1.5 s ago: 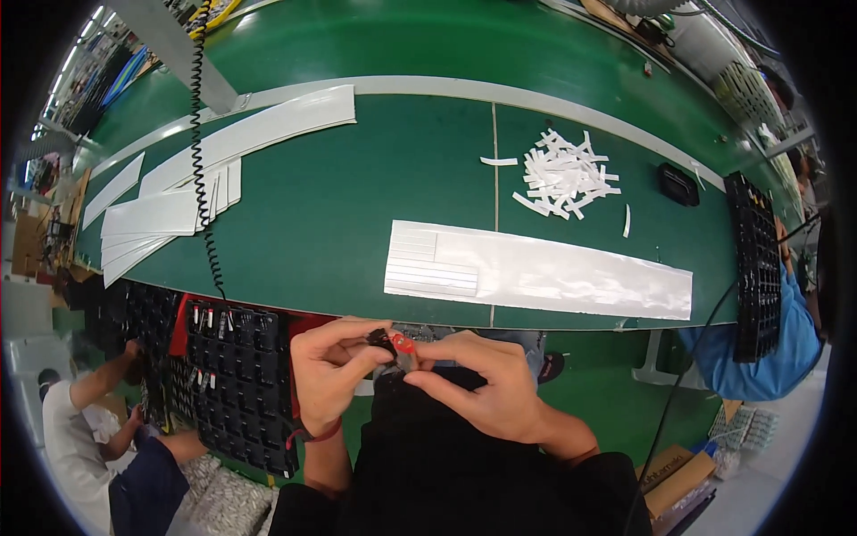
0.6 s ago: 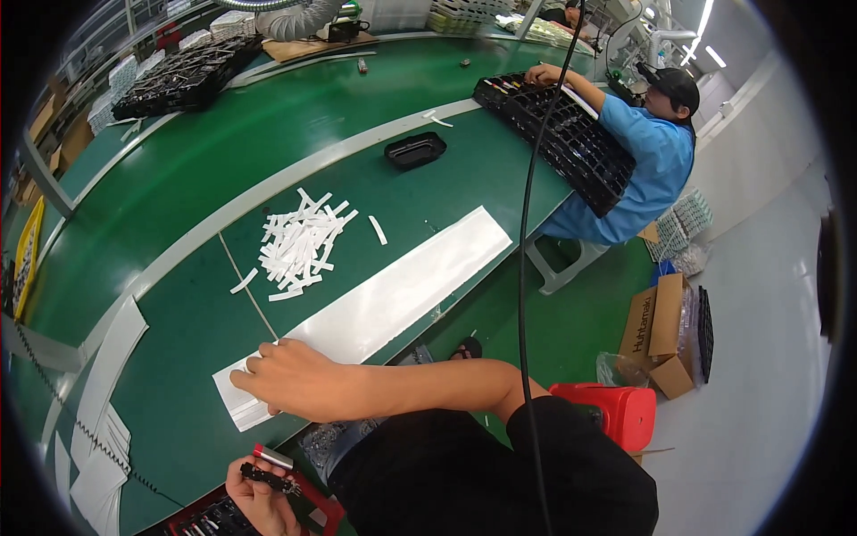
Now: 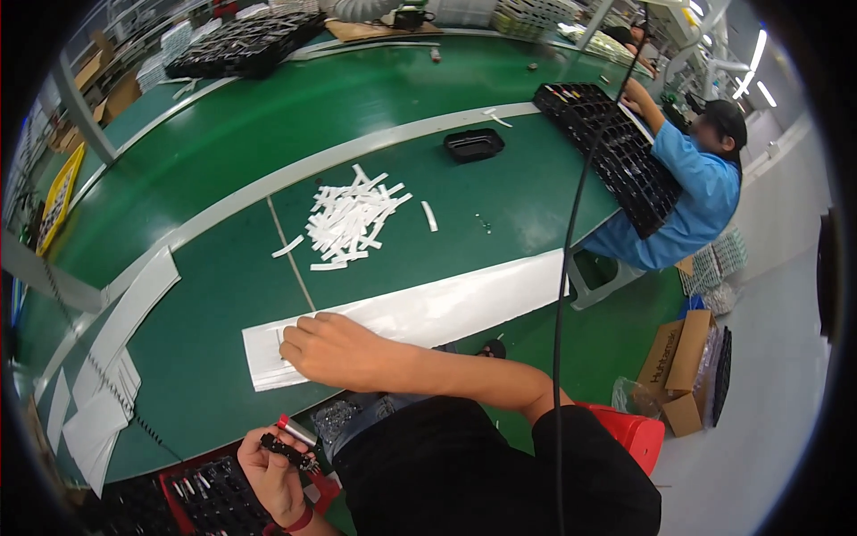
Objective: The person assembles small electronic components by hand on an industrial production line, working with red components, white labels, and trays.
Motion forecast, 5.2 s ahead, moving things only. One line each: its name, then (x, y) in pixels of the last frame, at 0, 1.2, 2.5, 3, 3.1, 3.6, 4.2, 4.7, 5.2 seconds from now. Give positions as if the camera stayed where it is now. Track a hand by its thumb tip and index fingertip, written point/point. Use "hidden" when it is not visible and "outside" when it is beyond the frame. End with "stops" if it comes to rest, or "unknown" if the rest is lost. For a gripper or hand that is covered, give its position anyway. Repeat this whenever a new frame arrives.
long white adhesive strip sheet: (408, 316) (376, 319) stops
black circuit board with red-tipped battery: (292, 441) (332, 378) (330, 377) (325, 376) (326, 377) (324, 382) (294, 392) (322, 383) (307, 429)
small white-backed adhesive strip: hidden (335, 352) (310, 387) (310, 387) (311, 388) (312, 395) (331, 286) hidden hidden
left hand: (274, 454)/(270, 428) (298, 393)/(304, 356) (322, 399)/(297, 360) (328, 402)/(298, 365) (327, 403)/(299, 366) (331, 407)/(301, 372) (299, 413)/(261, 376) (301, 408)/(277, 378) (297, 450)/(262, 421)
right hand: (310, 359)/(300, 351) (330, 367)/(320, 331) (323, 385)/(310, 367) (321, 384)/(309, 374) (320, 385)/(309, 375) (319, 388)/(310, 380) (347, 280)/(341, 270) (329, 375)/(311, 365) (324, 436)/(300, 415)

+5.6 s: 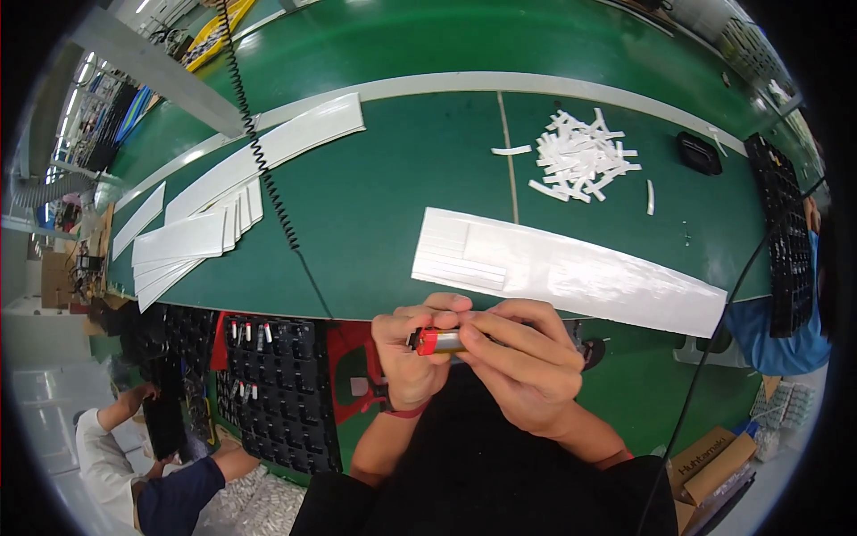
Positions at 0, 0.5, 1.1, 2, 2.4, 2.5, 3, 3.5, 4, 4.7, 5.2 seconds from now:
long white adhesive strip sheet: (568, 271) (568, 271) (568, 271) (568, 271) (568, 271) (568, 271) (571, 257) (573, 250) stops
black circuit board with red-tipped battery: (442, 340) (469, 313) (574, 57) stops
black circuit board with red-tipped battery: hidden hidden (240, 333) (241, 342) (235, 347) (244, 349) (395, 340) (399, 326) (438, 307) (447, 307) (442, 322)
small white-backed adhesive strip: hidden hidden hidden hidden hidden hidden (479, 273) (482, 273) (482, 321) (461, 328) (459, 328)
left hand: (438, 369)/(415, 311) (435, 319)/(434, 284) (305, 365)/(308, 362) (256, 344)/(252, 340) (246, 347)/(239, 330) (259, 348)/(252, 325) (405, 353)/(408, 299) (402, 337)/(416, 289) (435, 322)/(452, 280) (444, 328)/(458, 285) (459, 353)/(464, 297)
right hand: (464, 350)/(462, 325) (492, 324)/(494, 314) (502, 280)/(491, 250) (503, 283)/(491, 256) (501, 284)/(496, 258) (499, 285)/(496, 260) (487, 286)/(498, 264) (485, 275)/(489, 262) (505, 312)/(501, 289) (480, 317)/(474, 299) (477, 317)/(472, 299)

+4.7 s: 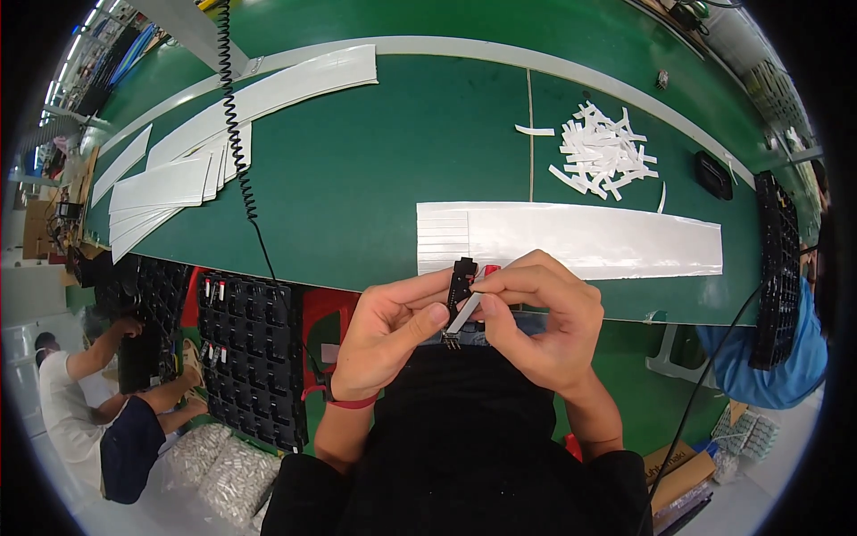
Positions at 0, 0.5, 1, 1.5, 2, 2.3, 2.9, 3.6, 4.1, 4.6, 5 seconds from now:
black circuit board with red-tipped battery: (467, 292) (458, 306) (442, 285) (469, 279) (463, 284) (467, 294) (473, 296) (465, 290) (452, 287) (469, 298) (449, 319)
small white-backed adhesive strip: (465, 312) (460, 311) (466, 300) (472, 289) (466, 293) (466, 296) (474, 300) (466, 294) hidden hidden hidden
left hand: (444, 310)/(462, 264) (456, 338)/(467, 278) (436, 303)/(443, 270) (471, 309)/(471, 263) (467, 312)/(468, 267) (467, 318)/(470, 275) (472, 322)/(477, 276) (464, 313)/(467, 265) (451, 305)/(448, 252) (454, 310)/(459, 248) (447, 317)/(439, 262)
right hand: (485, 303)/(484, 282) (481, 302)/(481, 282) (462, 301)/(466, 283) (491, 305)/(490, 287) (488, 307)/(489, 289) (494, 309)/(492, 297) (490, 306)/(489, 295) (494, 308)/(494, 291) (531, 261)/(526, 250) (517, 294)/(496, 272) (476, 341)/(487, 311)

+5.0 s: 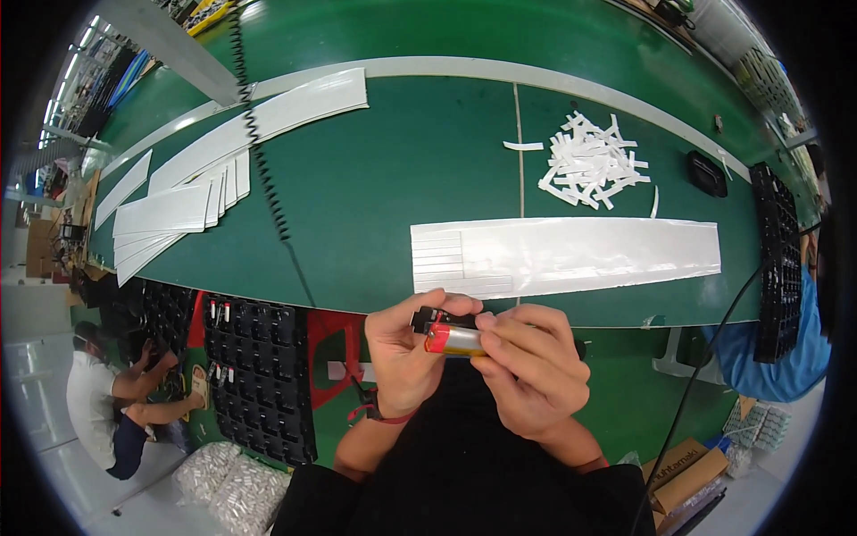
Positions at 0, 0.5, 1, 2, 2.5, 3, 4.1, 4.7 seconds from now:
black circuit board with red-tipped battery: (450, 334) (434, 351) (418, 334) (635, 34) stops
black circuit board with red-tipped battery: hidden hidden hidden (227, 382) (227, 382) (229, 375) (386, 379) (429, 324)
small white-backed adhesive strip: hidden hidden hidden hidden hidden hidden (487, 289) (510, 317)
left hand: (443, 334)/(433, 282) (439, 370)/(420, 319) (438, 341)/(421, 304) outside outside (235, 377)/(227, 367) (350, 374)/(372, 342) (410, 312)/(433, 283)
right hand: (472, 356)/(480, 327) (466, 368)/(465, 348) (460, 349)/(457, 329) (524, 226)/(521, 202) (503, 291)/(500, 270) (508, 293)/(506, 269) (496, 293)/(500, 278) (504, 324)/(520, 282)

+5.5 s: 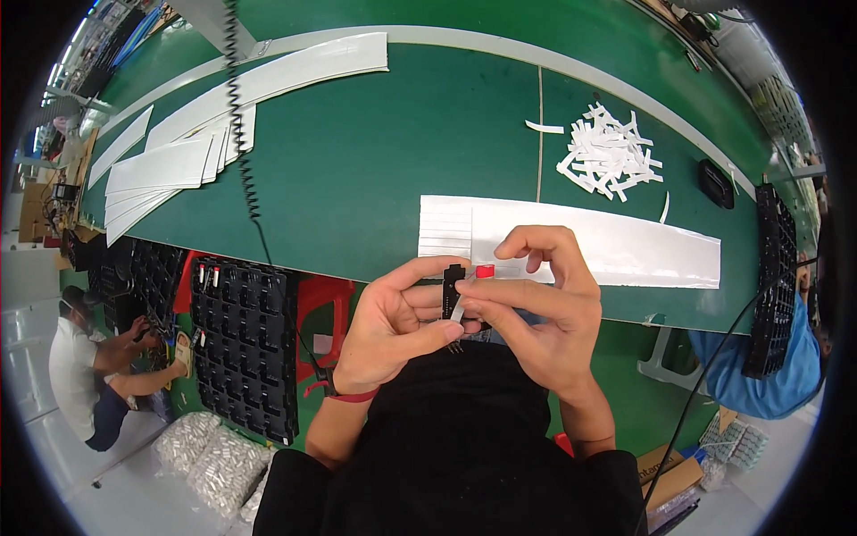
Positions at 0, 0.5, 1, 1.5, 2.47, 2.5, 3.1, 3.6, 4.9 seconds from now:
black circuit board with red-tipped battery: (462, 297) (473, 301) (486, 277) (497, 281) (515, 287) (514, 286) (544, 298) (547, 289) (419, 360)
small white-backed adhesive strip: (459, 308) (461, 311) (468, 283) (473, 287) (481, 289) (479, 289) (618, 190) hidden hidden
left hand: (457, 327)/(463, 259) (459, 315)/(470, 267) (465, 306)/(470, 254) (471, 309)/(474, 257) (475, 314)/(482, 261) (475, 314)/(482, 260) (441, 287)/(450, 235) (441, 302)/(429, 242) (463, 295)/(460, 254)
right hand: (481, 308)/(472, 284) (475, 299)/(481, 248) (485, 296)/(483, 270) (492, 296)/(487, 277) (495, 295)/(494, 282) (495, 294)/(494, 282) (612, 212)/(608, 191) (495, 318)/(502, 282) (476, 309)/(484, 285)

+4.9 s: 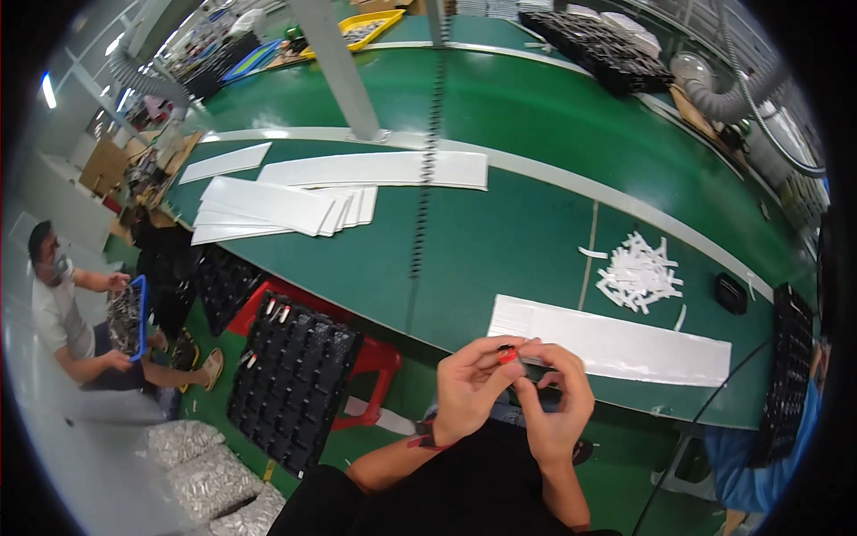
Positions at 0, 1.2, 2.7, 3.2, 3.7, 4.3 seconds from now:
black circuit board with red-tipped battery: (510, 356) (581, 202) stops
black circuit board with red-tipped battery: hidden (274, 391) (318, 351) (473, 354) (532, 356) (531, 360)
small white-backed adhesive strip: hidden hidden hidden (541, 334) (537, 366) (520, 371)
left hand: (512, 365)/(514, 336) (278, 389)/(274, 384) (307, 367)/(299, 326) (456, 368)/(467, 313) (517, 364)/(535, 322) (518, 388)/(536, 329)
right hand: (519, 379)/(528, 360) (543, 355)/(541, 343) (544, 357)/(547, 346) (542, 344)/(548, 336) (541, 371)/(550, 346) (537, 374)/(538, 354)

